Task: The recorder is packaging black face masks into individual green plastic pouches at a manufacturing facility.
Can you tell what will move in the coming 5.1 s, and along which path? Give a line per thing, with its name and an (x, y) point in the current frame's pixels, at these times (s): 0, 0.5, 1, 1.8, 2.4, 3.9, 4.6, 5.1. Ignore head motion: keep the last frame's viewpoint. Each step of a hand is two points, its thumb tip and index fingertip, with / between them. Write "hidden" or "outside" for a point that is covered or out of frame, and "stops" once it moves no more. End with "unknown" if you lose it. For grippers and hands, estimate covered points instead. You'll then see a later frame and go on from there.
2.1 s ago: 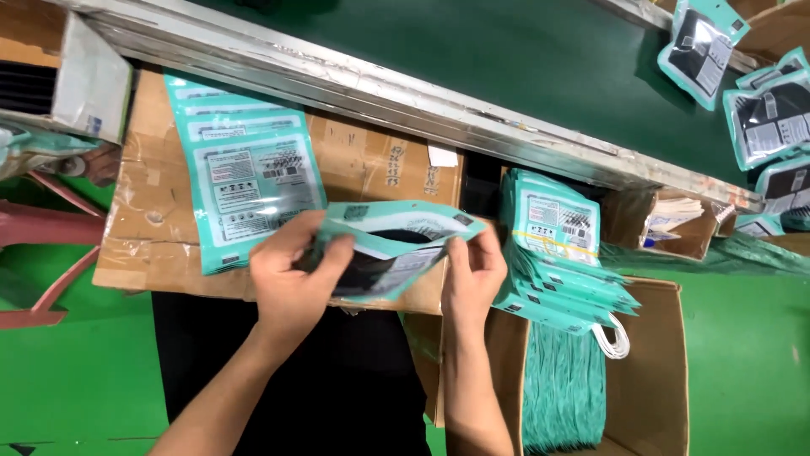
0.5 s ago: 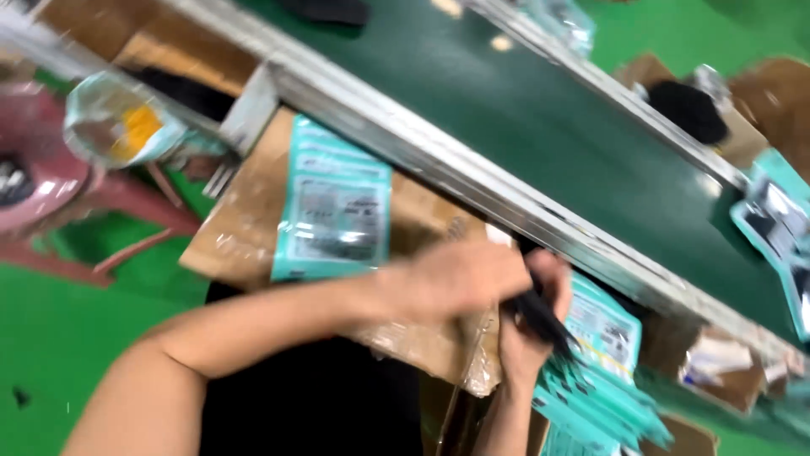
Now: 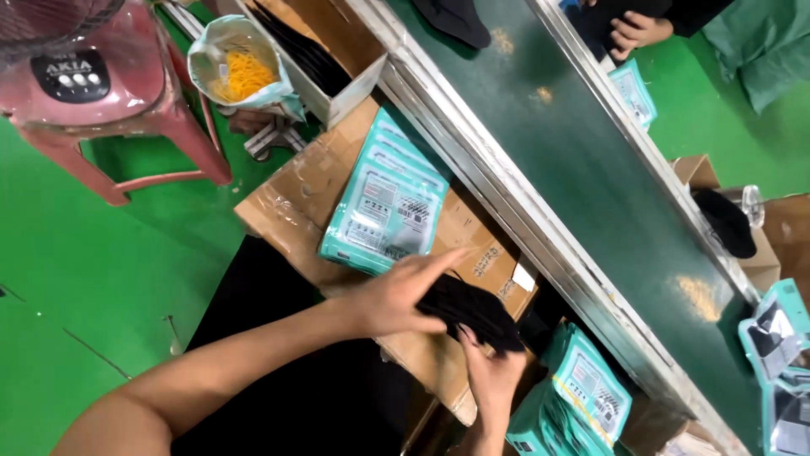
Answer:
stack of black face masks: (471, 312) (267, 195) (331, 177) (503, 322) (495, 327) (462, 298) (470, 238) (476, 281)
green plastic mask pouch: (386, 218) (386, 218) (386, 218) (386, 218) (386, 218) (479, 230) (446, 225) (478, 300)
left hand: (440, 330)/(458, 252) (229, 186)/(261, 179) (289, 193)/(315, 188) (473, 340)/(496, 267) (474, 338)/(491, 266) (459, 297)/(471, 286) (420, 299)/(422, 256) (448, 296)/(478, 282)
right hand: (464, 330)/(477, 312) (340, 44)/(338, 28) (426, 174)/(420, 168) (477, 330)/(562, 322) (473, 329)/(535, 310) (471, 295)/(487, 290) (465, 298)/(464, 288) (481, 327)/(497, 325)

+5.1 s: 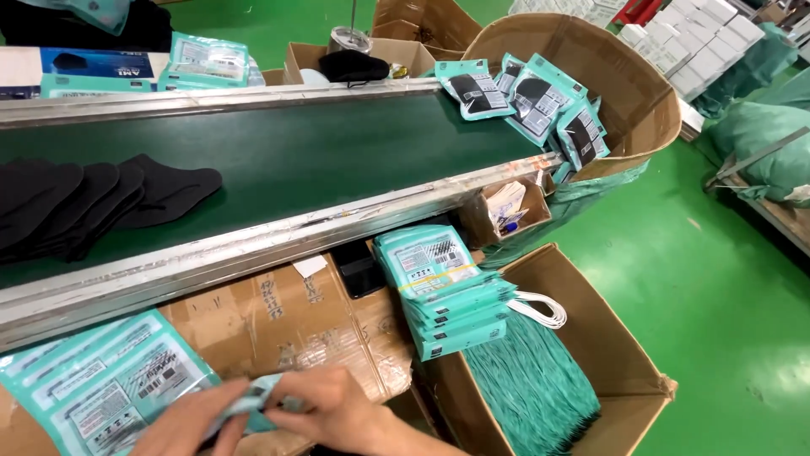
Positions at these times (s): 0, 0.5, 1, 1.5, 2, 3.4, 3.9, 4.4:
stack of black face masks: (231, 391) (276, 437) (257, 443) (248, 455) hidden hidden hidden hidden
green plastic mask pouch: (251, 399) (287, 415) (269, 415) (256, 438) (255, 436) (359, 145) stops
stack of black face masks: (101, 205) (101, 205) (101, 205) (101, 205) (101, 205) (101, 205) (20, 221) (132, 208)
left hand: (241, 422)/(237, 384) (198, 426)/(193, 419) (208, 429)/(210, 417) (195, 431)/(197, 423) (217, 424)/(213, 428) outside (3, 271)/outside (148, 228)/(152, 212)
right hand: (275, 412)/(279, 394) (317, 331)/(318, 328) (300, 359)/(303, 357) (298, 379)/(298, 374) (275, 405)/(272, 398) (273, 362)/(256, 346) (282, 400)/(268, 381) (314, 366)/(306, 353)

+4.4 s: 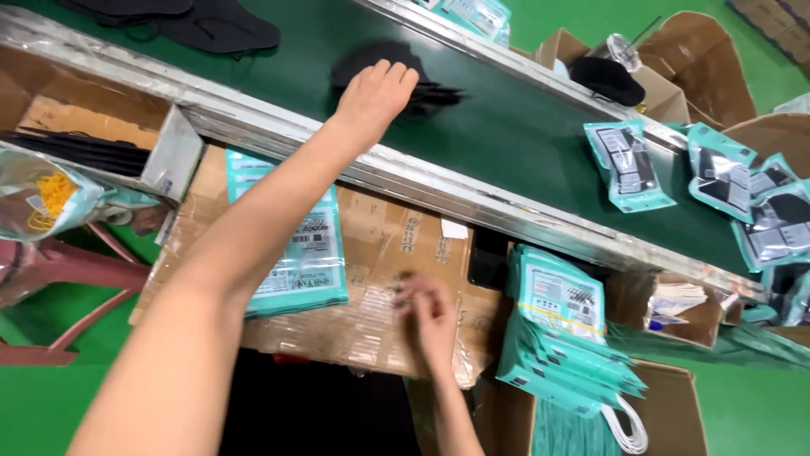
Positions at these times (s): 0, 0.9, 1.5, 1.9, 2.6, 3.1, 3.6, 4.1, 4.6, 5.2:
stack of black face masks: (395, 79) (429, 302) (425, 307) (430, 292) (380, 299) (358, 293) (360, 303) (385, 294) (351, 263) (355, 292)
green plastic mask pouch: (301, 257) (301, 257) (301, 257) (301, 257) (301, 257) (260, 229) (300, 245) (369, 222) (307, 203) (364, 287)
left hand: (396, 101)/(409, 90) (413, 338)/(396, 257) (421, 337)/(400, 257) (407, 313)/(401, 257) (292, 292)/(297, 285) (298, 264)/(291, 260) (320, 295)/(321, 281) (343, 306)/(330, 292) (333, 275)/(325, 263) (364, 305)/(365, 270)
right hand: (420, 295)/(422, 281) (411, 331)/(469, 263) (407, 331)/(471, 269) (437, 318)/(455, 282) (409, 287)/(414, 270) (372, 291)/(383, 281) (376, 294)/(389, 277) (392, 285)/(401, 269) (374, 303)/(370, 294) (399, 303)/(404, 291)

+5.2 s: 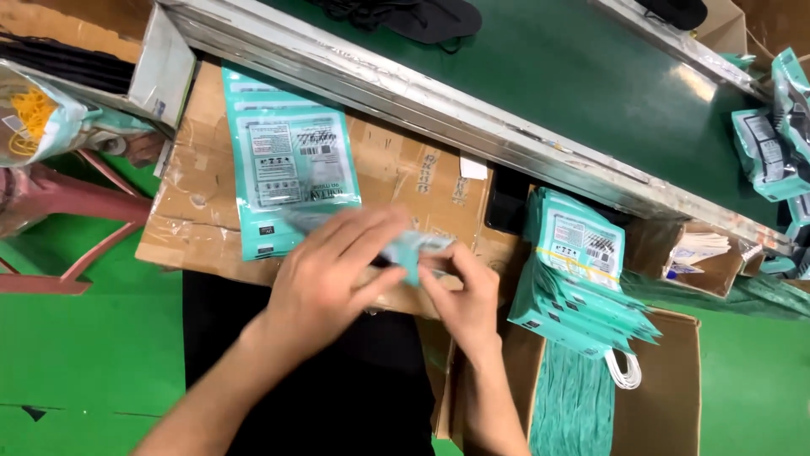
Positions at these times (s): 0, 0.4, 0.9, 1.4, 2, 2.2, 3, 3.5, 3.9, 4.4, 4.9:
stack of black face masks: (374, 249) (381, 275) (380, 289) (377, 262) hidden hidden hidden hidden hidden hidden hidden
green plastic mask pouch: (392, 243) (399, 260) (399, 272) (391, 259) outside outside hidden hidden hidden hidden hidden
stack of black face masks: (405, 18) (405, 18) (405, 18) (405, 18) (405, 18) outside (496, 251) (432, 257) (436, 245) (344, 233) (353, 245)
green plastic mask pouch: (296, 171) (296, 171) (296, 171) (296, 171) (296, 171) (296, 171) (296, 171) (296, 171) (296, 171) (296, 171) (331, 176)
left hand: (396, 262)/(400, 225) (353, 232)/(350, 225) (377, 253)/(377, 250) (363, 169)/(363, 164) outside outside (442, 274)/(459, 216) (417, 291)/(410, 211) (384, 256)/(388, 220) (308, 216)/(311, 209) (332, 215)/(332, 208)
right hand: (422, 262)/(428, 249) (461, 239)/(461, 234) (437, 251)/(436, 252) (431, 259)/(439, 232) (512, 243)/(513, 224) (504, 242)/(500, 231) (470, 258)/(489, 232) (410, 279)/(466, 227) (450, 259)/(455, 241) (380, 225)/(381, 212) (372, 241)/(384, 233)

